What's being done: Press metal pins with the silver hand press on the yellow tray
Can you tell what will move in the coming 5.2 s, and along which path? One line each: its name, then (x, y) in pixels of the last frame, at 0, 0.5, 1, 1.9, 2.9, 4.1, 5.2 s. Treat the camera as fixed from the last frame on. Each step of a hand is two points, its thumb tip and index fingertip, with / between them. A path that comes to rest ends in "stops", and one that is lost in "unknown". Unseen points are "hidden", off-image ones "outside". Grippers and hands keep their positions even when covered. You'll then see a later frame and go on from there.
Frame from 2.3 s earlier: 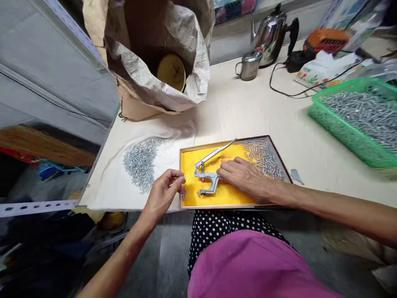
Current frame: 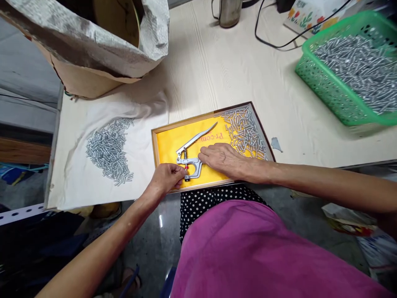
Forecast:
silver hand press: (194, 161) (193, 163) (196, 163) (202, 162) (188, 167) (189, 163) (216, 138)
left hand: (191, 172)/(185, 177) (194, 176)/(183, 182) (195, 176)/(185, 182) (204, 167)/(203, 146) (137, 159)/(138, 156) (124, 126)/(129, 126) (186, 180)/(187, 185)
right hand: (208, 161)/(205, 166) (208, 165)/(203, 168) (207, 163)/(200, 142) (207, 168)/(202, 146) (202, 163)/(200, 166) (204, 162)/(202, 165) (238, 141)/(232, 143)

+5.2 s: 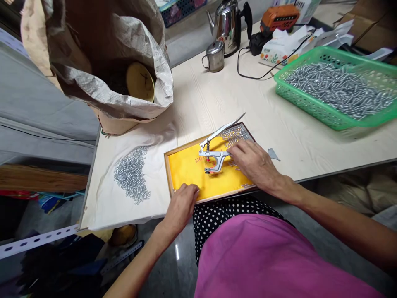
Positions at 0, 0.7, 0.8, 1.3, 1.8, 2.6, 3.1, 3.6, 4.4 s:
silver hand press: (216, 154) (200, 180) (201, 180) (201, 180) (201, 180) (202, 180) (201, 179) (209, 172) (197, 182)
left hand: (195, 193)/(196, 197) (198, 187)/(194, 195) (198, 188)/(194, 195) (202, 188)/(194, 198) (199, 188)/(196, 199) (199, 190)/(195, 199) (196, 190)/(194, 198) (210, 176)/(208, 163) (190, 191)/(192, 191)
right hand: (234, 155)/(231, 157) (214, 176)/(211, 178) (214, 176)/(211, 178) (216, 176)/(211, 178) (217, 176)/(210, 178) (215, 177)/(202, 155) (215, 178)/(212, 163) (211, 175)/(211, 166) (209, 179)/(208, 179)

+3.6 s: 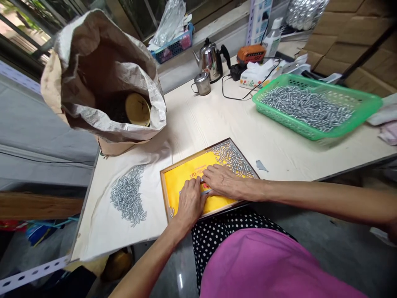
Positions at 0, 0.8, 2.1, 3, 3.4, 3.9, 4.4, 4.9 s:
silver hand press: (204, 188) (193, 198) (198, 185) (197, 189) (196, 189) (197, 190) (195, 193) (195, 194)
small metal pin: hidden hidden hidden (177, 190) (191, 198) (191, 201) (191, 205) (192, 206)
left hand: (205, 191)/(203, 178) (185, 209)/(189, 208) (160, 200)/(162, 197) (175, 187)/(175, 190) (194, 195)/(190, 202) (194, 198)/(191, 205) (194, 202)/(191, 210) (195, 204)/(190, 213)
right hand: (206, 191)/(206, 182) (204, 195)/(204, 195) (207, 186)/(207, 188) (207, 188)/(207, 191) (207, 187)/(206, 191) stops

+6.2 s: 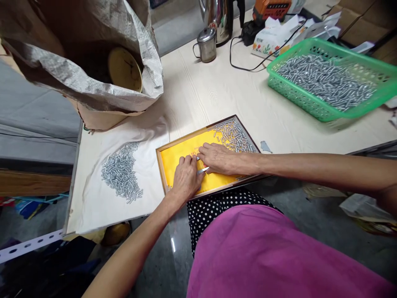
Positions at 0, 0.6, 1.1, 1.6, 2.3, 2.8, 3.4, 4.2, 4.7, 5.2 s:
silver hand press: (200, 168) (203, 168) (190, 176) (187, 151) (196, 173) (194, 172) (194, 171) (194, 170) (194, 172) (195, 175)
small metal pin: hidden hidden hidden hidden hidden hidden (178, 177) (188, 181) (189, 183) (192, 187)
left hand: (202, 173)/(197, 159) (204, 172)/(202, 171) (163, 176)/(165, 173) (190, 186)/(183, 179) (131, 174)/(136, 174) (131, 164)/(136, 166) (175, 179)/(177, 180) (192, 177)/(187, 185) (196, 181)/(188, 189) (198, 184)/(191, 192)
right hand: (205, 170)/(200, 159) (206, 169)/(208, 168) (205, 171)/(203, 174) (204, 153)/(201, 154) (210, 172)/(210, 174) (206, 170)/(206, 171) (203, 170)/(205, 170) (208, 168)/(205, 170) (209, 168)/(206, 172) (198, 151)/(196, 154)

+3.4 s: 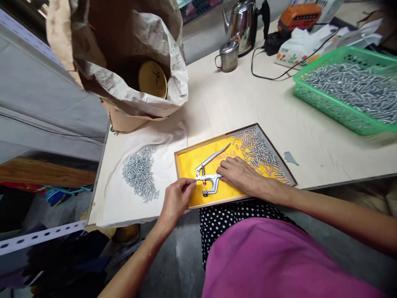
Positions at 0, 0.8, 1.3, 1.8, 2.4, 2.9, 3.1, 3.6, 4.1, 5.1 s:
silver hand press: (211, 176) (211, 176) (212, 177) (213, 180) (214, 181) (215, 180) (215, 180) (222, 175) (217, 177) (202, 190)
small metal pin: (196, 181) (206, 186) (206, 188) (209, 192) (210, 193) (211, 193) (209, 194) hidden hidden hidden
left hand: (194, 183)/(195, 184) (211, 183)/(205, 190) (215, 187)/(205, 194) (216, 191)/(208, 198) (214, 191)/(209, 200) (213, 191)/(208, 201) (209, 192)/(207, 202) (223, 181)/(219, 163) (218, 182)/(215, 180) (153, 166)/(156, 166)
right hand: (221, 176)/(222, 177) (226, 174)/(223, 177) (228, 175)/(224, 179) (216, 157)/(214, 159) (219, 155)/(216, 155) (226, 181)/(219, 158) (226, 180)/(224, 163) (225, 178)/(223, 166) (220, 178)/(223, 179) (218, 194)/(220, 189)

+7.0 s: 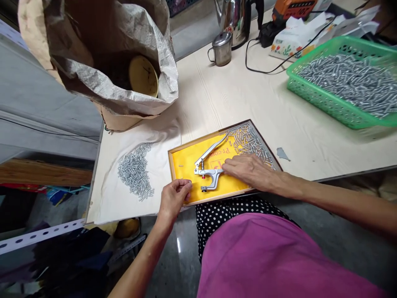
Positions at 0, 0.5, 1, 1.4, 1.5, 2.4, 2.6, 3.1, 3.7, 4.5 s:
silver hand press: (210, 171) (206, 176) (207, 176) (207, 176) (207, 177) (215, 171) (216, 172) (207, 178) (204, 180) (203, 181)
small metal pin: (190, 183) (201, 187) (202, 188) (202, 189) (202, 188) hidden hidden hidden hidden hidden
left hand: (192, 183)/(190, 185) (206, 185)/(200, 189) (208, 186)/(200, 194) (209, 187)/(201, 194) (209, 187)/(201, 194) (216, 177)/(210, 160) (216, 177)/(214, 168) (196, 179)/(197, 174) (197, 195)/(198, 193) (147, 145)/(149, 145)
right hand: (230, 170)/(229, 175) (224, 173)/(221, 176) (224, 174)/(220, 176) (224, 177)/(210, 152) (223, 177)/(210, 153) (220, 170)/(218, 162) (223, 170)/(222, 173) (220, 180)/(218, 170) (213, 177)/(215, 177) (211, 176)/(214, 177)

